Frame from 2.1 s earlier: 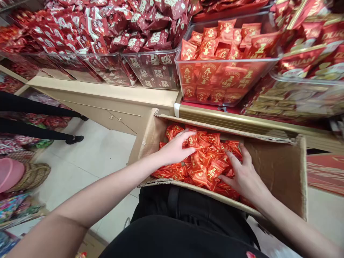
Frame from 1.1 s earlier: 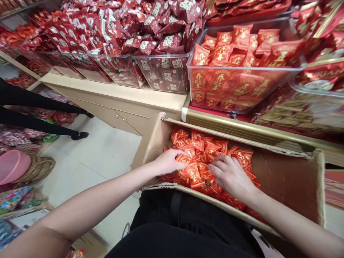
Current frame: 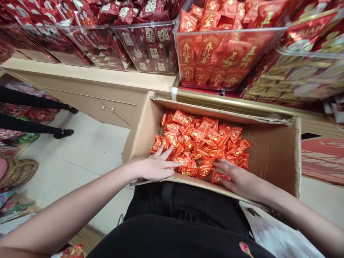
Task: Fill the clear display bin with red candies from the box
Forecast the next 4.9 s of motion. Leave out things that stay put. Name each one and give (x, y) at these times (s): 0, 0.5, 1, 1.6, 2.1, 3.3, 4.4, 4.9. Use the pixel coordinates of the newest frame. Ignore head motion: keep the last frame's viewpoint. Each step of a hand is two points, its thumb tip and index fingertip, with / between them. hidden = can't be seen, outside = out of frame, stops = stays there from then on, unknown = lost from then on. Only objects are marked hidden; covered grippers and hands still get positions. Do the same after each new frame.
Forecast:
red candy packet with gold lettering: hidden hidden (205, 157) (202, 139) (231, 103) (208, 3) (218, 16) outside
left hand: (175, 174)/(181, 168) (175, 176)/(183, 177) (196, 162)/(197, 146) (206, 134)/(205, 135) (185, 45)/(193, 42) (195, 22)/(191, 32) (205, 28)/(206, 33) (203, 34)/(211, 38)
right hand: (220, 178)/(213, 165) (218, 173)/(209, 164) (216, 150)/(218, 150) (213, 127)/(212, 130) (249, 102)/(246, 102) (228, 3)/(214, 13) (236, 37)/(217, 29) (233, 26)/(219, 26)

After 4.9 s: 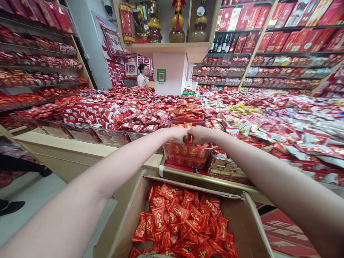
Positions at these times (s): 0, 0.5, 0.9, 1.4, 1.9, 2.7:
left hand: (182, 145)/(186, 146) (182, 145)/(186, 147) (180, 146)/(184, 147) (176, 144)/(176, 146) (184, 146)/(187, 147) (181, 144)/(186, 145)
right hand: (195, 145)/(189, 141) (198, 146)/(194, 147) (197, 145)/(194, 146) (197, 146)/(195, 148) (197, 145)/(194, 146) (207, 132)/(206, 134)

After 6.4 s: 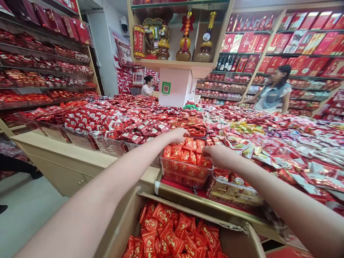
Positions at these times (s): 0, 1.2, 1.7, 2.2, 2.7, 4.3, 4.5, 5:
red candy packet with gold lettering: hidden hidden (181, 215) (178, 226) (172, 235) (197, 151) (196, 149) hidden
left hand: (184, 140)/(190, 137) outside/(172, 248) (185, 218)/(188, 213) (185, 232)/(186, 225) (179, 236)/(178, 229) (156, 252)/(160, 249) (157, 256)/(160, 252) outside

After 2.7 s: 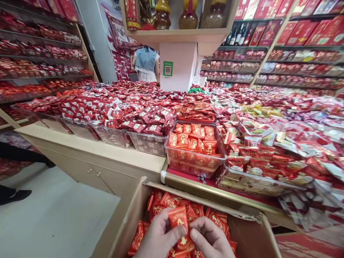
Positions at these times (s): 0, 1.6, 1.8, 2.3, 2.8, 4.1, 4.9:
red candy packet with gold lettering: (180, 226) (205, 139) (203, 136) hidden hidden hidden hidden
left hand: (188, 230)/(186, 220) (164, 241)/(167, 236) (166, 244)/(168, 239) (161, 252)/(168, 244) unknown
right hand: (190, 232)/(189, 230) (207, 142)/(203, 140) (212, 143)/(205, 143) unknown

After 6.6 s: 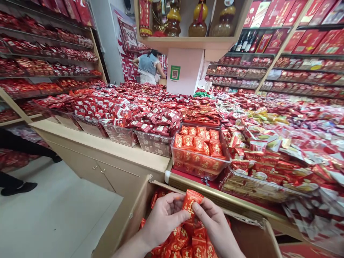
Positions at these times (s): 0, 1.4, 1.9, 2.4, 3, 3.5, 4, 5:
red candy packet with gold lettering: hidden hidden hidden (195, 216) (194, 210) (197, 220) (198, 181) (201, 128)

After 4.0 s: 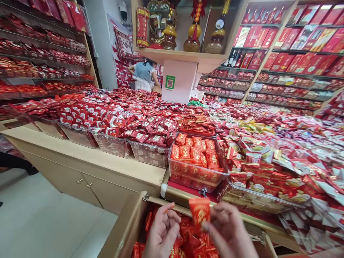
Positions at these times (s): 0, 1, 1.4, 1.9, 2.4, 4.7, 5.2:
red candy packet with gold lettering: (199, 197) (199, 140) (196, 134) (189, 141) hidden hidden hidden
left hand: (176, 225)/(174, 207) (175, 153)/(177, 154) (174, 152)/(177, 152) (171, 151)/(175, 154) (181, 156)/(190, 151) unknown

